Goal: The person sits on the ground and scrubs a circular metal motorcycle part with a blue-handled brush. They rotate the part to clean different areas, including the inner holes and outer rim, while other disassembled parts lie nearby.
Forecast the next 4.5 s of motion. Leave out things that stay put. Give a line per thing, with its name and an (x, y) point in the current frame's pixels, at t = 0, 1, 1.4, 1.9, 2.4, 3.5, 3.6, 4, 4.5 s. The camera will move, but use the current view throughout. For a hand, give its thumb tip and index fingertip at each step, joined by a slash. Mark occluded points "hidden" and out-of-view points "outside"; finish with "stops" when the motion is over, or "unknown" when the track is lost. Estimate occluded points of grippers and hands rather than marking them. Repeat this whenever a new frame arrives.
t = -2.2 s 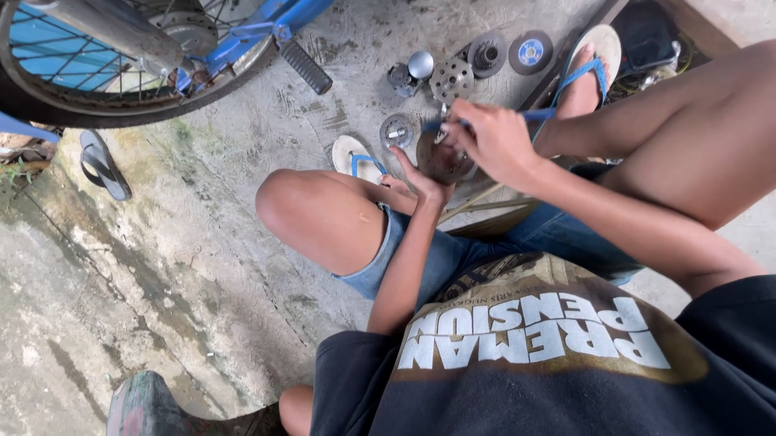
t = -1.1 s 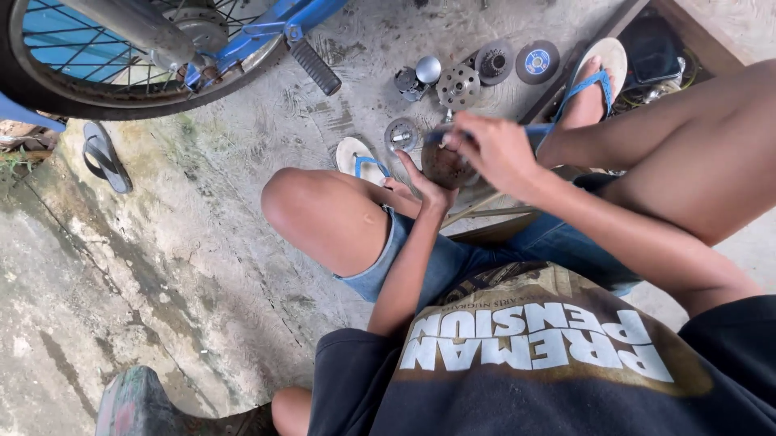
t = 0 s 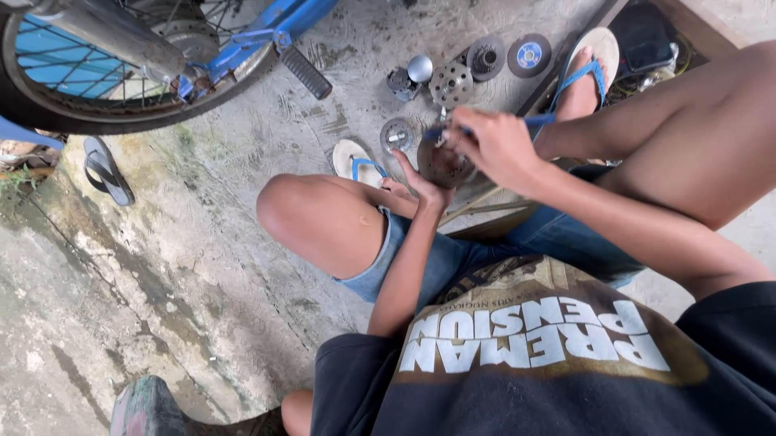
round metal clutch plate with inner teeth: (446, 157) (446, 148) (449, 155) (446, 142) (431, 124) (443, 138) (441, 133) (446, 135) (473, 103)
blue-handled brush: (490, 126) (479, 157) (492, 128) (476, 131) (480, 118) (488, 116) (486, 123) (521, 55) (503, 85)
left hand: (391, 145)/(438, 129) (393, 143)/(449, 125) (389, 145)/(442, 125) (387, 131)/(439, 120) (371, 107)/(431, 99) (386, 126)/(436, 109) (383, 126)/(435, 107) (388, 121)/(454, 76) (399, 114)/(450, 99)
right hand: (448, 138)/(457, 141) (439, 172)/(447, 169) (452, 140)/(459, 140) (436, 148)/(445, 151) (441, 130)/(448, 131) (450, 123)/(453, 127) (442, 133)/(448, 137) (494, 45)/(503, 41) (490, 92)/(480, 89)

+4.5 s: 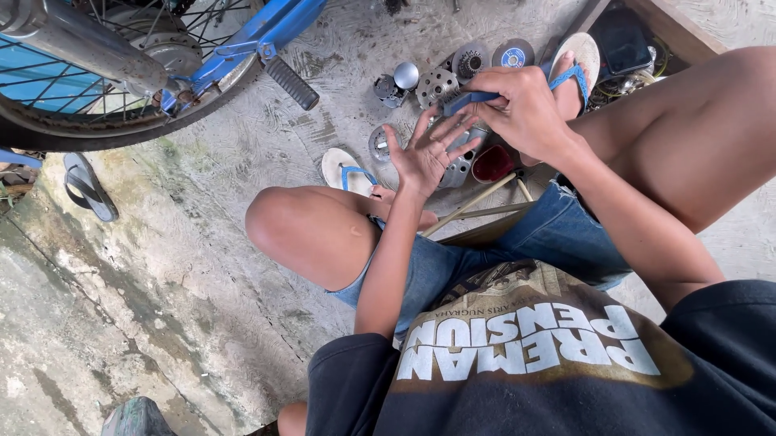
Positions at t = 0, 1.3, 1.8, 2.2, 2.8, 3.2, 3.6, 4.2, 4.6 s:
round metal clutch plate with inner teeth: (458, 111) (399, 140) (398, 141) (397, 142) (397, 143) (402, 143) (411, 141) (425, 145) (420, 141)
blue-handled brush: (487, 93) (477, 122) (466, 154) (478, 122) (477, 135) (469, 148) (477, 111) (470, 138) (468, 140)
left hand: (385, 124)/(436, 108) (367, 143)/(391, 108) (368, 150)/(393, 111) (364, 147)/(393, 108) (366, 147)/(393, 109) (372, 145)/(402, 111) (370, 140)/(405, 103) (350, 148)/(399, 147) (360, 150)/(414, 123)
right hand: (475, 101)/(465, 98) (447, 118)/(448, 122) (432, 156)/(435, 163) (443, 121)/(450, 124) (443, 138)/(440, 145) (432, 154)/(435, 161) (442, 110)/(454, 110) (433, 142)/(437, 144) (425, 149)/(428, 150)

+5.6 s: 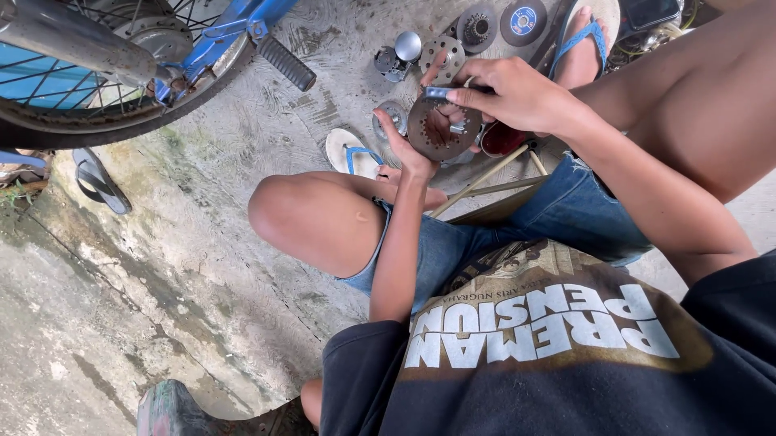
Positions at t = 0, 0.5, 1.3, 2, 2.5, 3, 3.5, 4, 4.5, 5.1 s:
round metal clutch plate with inner teeth: (444, 124) (430, 68) (447, 74) (448, 82) (442, 80) (459, 82) (453, 80) (454, 85) (461, 76) (454, 74)
blue-handled brush: (483, 91) (477, 60) (474, 105) (508, 52) (493, 65) (495, 17) (457, 51) (475, 33) (550, 50) (520, 39)
left hand: (377, 110)/(443, 82) (436, 99)/(433, 72) (435, 104)/(440, 86) (446, 103)/(440, 83) (440, 101)/(437, 89) (448, 104)/(445, 84) (450, 110)/(452, 109) (454, 109)/(450, 93) (449, 101)/(451, 94) (441, 103)/(424, 77)
right hand: (451, 97)/(459, 96) (461, 38)/(464, 55) (437, 116)/(439, 122) (464, 44)/(463, 49) (463, 61)/(453, 77) (488, 22)/(472, 22) (453, 81)/(427, 93) (476, 43)/(442, 51) (517, 10)/outside (481, 47)/(500, 58)

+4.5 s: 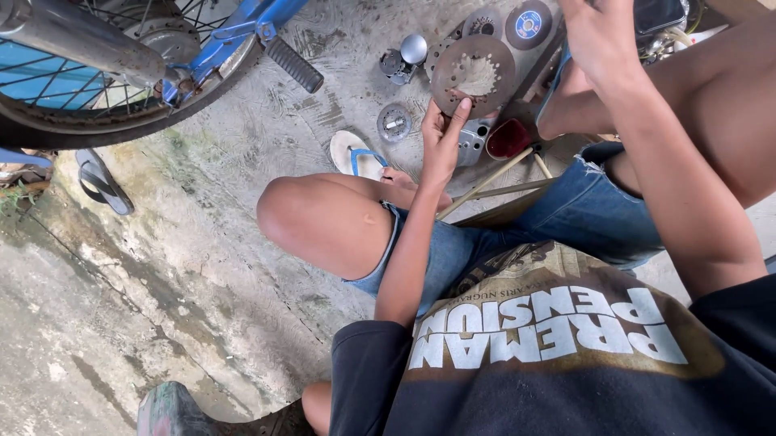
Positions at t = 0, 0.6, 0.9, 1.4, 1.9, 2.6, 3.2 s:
round metal clutch plate with inner teeth: (474, 76) (467, 74) (463, 80) (458, 72) (447, 74) (441, 80) (442, 80)
blue-handled brush: (566, 51) (536, 39) (530, 27) (499, 35) (501, 14) (498, 36) (481, 46)
left hand: (461, 101)/(464, 94) (453, 103)/(436, 76) (438, 96)/(436, 124) (442, 99)/(446, 116) (439, 102)/(445, 108) stops
right hand: (534, 10)/outside (496, 47)/(515, 59) (492, 41)/(502, 19) (461, 35)/(481, 33) (455, 24)/(475, 29) (451, 43)/(465, 51) (442, 69)/(448, 74)

